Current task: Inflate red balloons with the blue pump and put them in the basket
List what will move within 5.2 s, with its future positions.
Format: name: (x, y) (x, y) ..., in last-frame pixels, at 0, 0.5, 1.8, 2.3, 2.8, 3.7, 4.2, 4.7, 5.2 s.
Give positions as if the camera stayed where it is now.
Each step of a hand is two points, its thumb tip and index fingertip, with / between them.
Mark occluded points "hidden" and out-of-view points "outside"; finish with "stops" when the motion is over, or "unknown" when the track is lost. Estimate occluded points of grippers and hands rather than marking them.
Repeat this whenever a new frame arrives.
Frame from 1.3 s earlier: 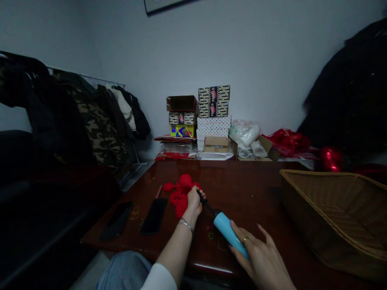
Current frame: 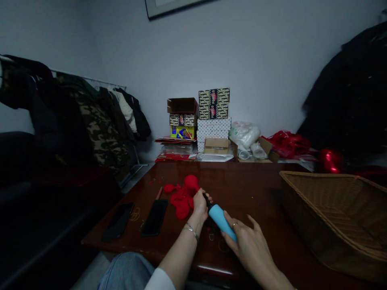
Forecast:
blue hand pump: (221, 220) (228, 230) (221, 223) (232, 235) (224, 223) (227, 228) (233, 231) (224, 222) (219, 220)
red balloon: (191, 183) (186, 179) (189, 182) (184, 180) (193, 181) (185, 180) (184, 177) (188, 181) (190, 183)
left hand: (205, 188)/(204, 192) (197, 185)/(196, 188) (200, 188)/(200, 190) (197, 185)/(195, 187) (204, 187)/(204, 190) (195, 184)/(195, 186) (192, 181)/(194, 186) (198, 185)/(200, 191) (200, 186)/(202, 191)
right hand: (228, 230)/(223, 213) (237, 250)/(231, 225) (229, 238)/(224, 217) (244, 258)/(237, 231) (232, 236)/(227, 217) (237, 247)/(232, 223) (244, 250)/(237, 228) (233, 235)/(227, 216) (228, 232)/(223, 214)

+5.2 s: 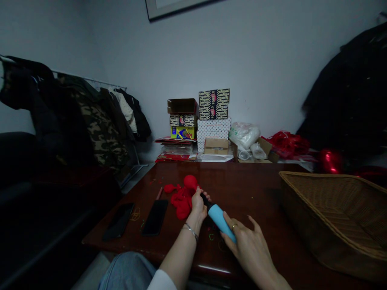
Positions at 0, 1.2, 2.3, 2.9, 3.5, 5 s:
blue hand pump: (220, 219) (223, 224) (224, 228) (222, 223) (215, 215) (215, 219)
right hand: (228, 231)/(223, 214) (232, 237)/(227, 218) (236, 245)/(230, 224) (232, 235)/(226, 218) (221, 231)/(218, 210) (222, 232)/(220, 213)

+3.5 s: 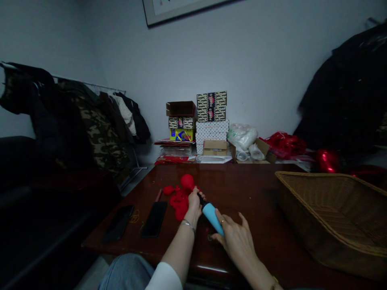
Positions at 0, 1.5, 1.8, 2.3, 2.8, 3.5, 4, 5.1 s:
blue hand pump: (212, 216) (213, 219) (214, 224) (222, 236) (211, 220) (222, 239) (217, 228) (220, 236)
red balloon: (187, 182) (188, 184) (187, 184) (185, 184) (187, 185) (180, 182) (181, 184) (180, 186)
right hand: (218, 231)/(216, 211) (220, 232)/(217, 213) (222, 239)/(218, 218) (232, 256)/(225, 230) (220, 234)/(216, 215) (232, 262)/(225, 235) (226, 246)/(220, 223) (231, 258)/(224, 232)

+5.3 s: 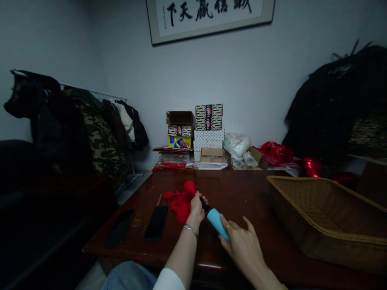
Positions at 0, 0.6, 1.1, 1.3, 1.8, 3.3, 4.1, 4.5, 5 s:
blue hand pump: (216, 222) (212, 224) (227, 240) (222, 231) (214, 220) (214, 221) (221, 233) (214, 224) (225, 240)
red balloon: (190, 188) (181, 193) (183, 185) (186, 185) (188, 187) (188, 186) (181, 188) (187, 189) (180, 185)
left hand: (199, 191)/(201, 195) (192, 190)/(194, 195) (191, 187)/(193, 192) (194, 189)/(196, 193) (201, 192)/(202, 195) (199, 192)/(200, 196) (191, 192)/(193, 195) (198, 193)/(200, 198) (191, 188)/(191, 193)
right hand: (226, 234)/(221, 215) (221, 239)/(215, 218) (239, 260)/(231, 233) (234, 247)/(226, 225) (221, 232)/(218, 213) (222, 235)/(219, 216) (232, 248)/(225, 226) (223, 238)/(219, 218) (236, 261)/(229, 234)

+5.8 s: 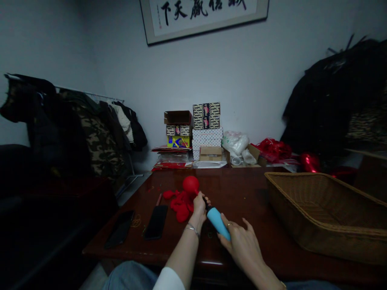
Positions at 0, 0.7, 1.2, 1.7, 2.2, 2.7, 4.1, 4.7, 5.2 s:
blue hand pump: (216, 221) (233, 244) (218, 226) (224, 232) (230, 240) (217, 222) (217, 222) (229, 241) (229, 239)
red balloon: (191, 186) (182, 185) (187, 187) (185, 186) (181, 187) (188, 188) (189, 186) (182, 187) (179, 189)
left hand: (202, 190)/(203, 196) (193, 188)/(194, 192) (199, 192)/(200, 197) (197, 190)/(198, 195) (193, 191)/(194, 194) (199, 193)/(201, 196) (200, 191)/(202, 196) (194, 189)/(195, 195) (193, 191)/(194, 195)
right hand: (225, 233)/(222, 215) (243, 265)/(235, 239) (226, 238)/(221, 219) (234, 249)/(228, 227) (243, 259)/(234, 234) (225, 235)/(221, 217) (226, 234)/(221, 216) (239, 261)/(232, 234) (241, 259)/(232, 233)

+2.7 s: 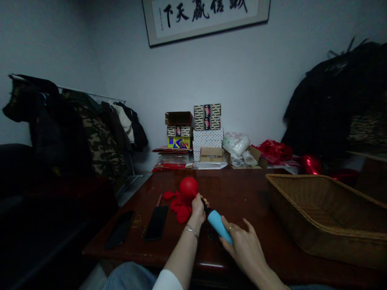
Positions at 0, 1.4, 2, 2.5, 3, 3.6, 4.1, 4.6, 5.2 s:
blue hand pump: (218, 223) (218, 223) (230, 243) (231, 241) (218, 223) (233, 246) (226, 236) (218, 224) (236, 250)
red balloon: (189, 188) (190, 187) (183, 188) (180, 189) (192, 189) (181, 188) (185, 189) (188, 191) (183, 188)
right hand: (226, 237)/(222, 218) (227, 236)/(222, 218) (241, 263)/(233, 236) (243, 261)/(233, 235) (227, 237)/(223, 218) (245, 269)/(235, 241) (237, 252)/(229, 229) (226, 237)/(222, 219) (250, 274)/(239, 244)

